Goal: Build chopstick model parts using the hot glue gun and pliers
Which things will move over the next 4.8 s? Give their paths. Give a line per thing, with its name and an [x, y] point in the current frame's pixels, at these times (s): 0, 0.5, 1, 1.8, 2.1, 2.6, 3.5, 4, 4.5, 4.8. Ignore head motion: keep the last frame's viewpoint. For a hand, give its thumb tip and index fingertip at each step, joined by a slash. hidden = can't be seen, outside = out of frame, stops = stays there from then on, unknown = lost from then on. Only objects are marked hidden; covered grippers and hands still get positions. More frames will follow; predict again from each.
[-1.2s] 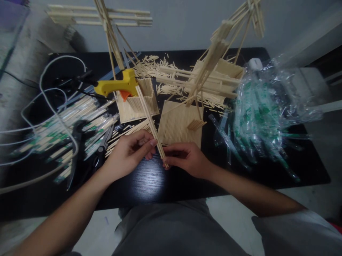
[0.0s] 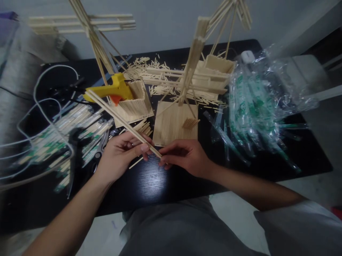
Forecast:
glued wooden chopstick bundle: [125, 124] [116, 127] [116, 129] [118, 127] [117, 130] [116, 147] [124, 147] [128, 146] [126, 143] [124, 145]
left hand: [150, 146]/[152, 142] [150, 147]/[150, 143] [150, 147]/[150, 144] [150, 147]/[150, 144] [154, 150]/[153, 146] [155, 152]/[150, 146] [155, 152]/[150, 144] [153, 150]/[147, 145] [148, 145]/[143, 142] [151, 148]/[144, 143]
right hand: [161, 162]/[160, 154] [163, 158]/[163, 154] [163, 158]/[163, 153] [164, 162]/[165, 158] [163, 162]/[164, 156] [162, 154]/[163, 148] [163, 153]/[163, 148] [162, 152]/[164, 148] [161, 147]/[163, 142] [164, 147]/[165, 143]

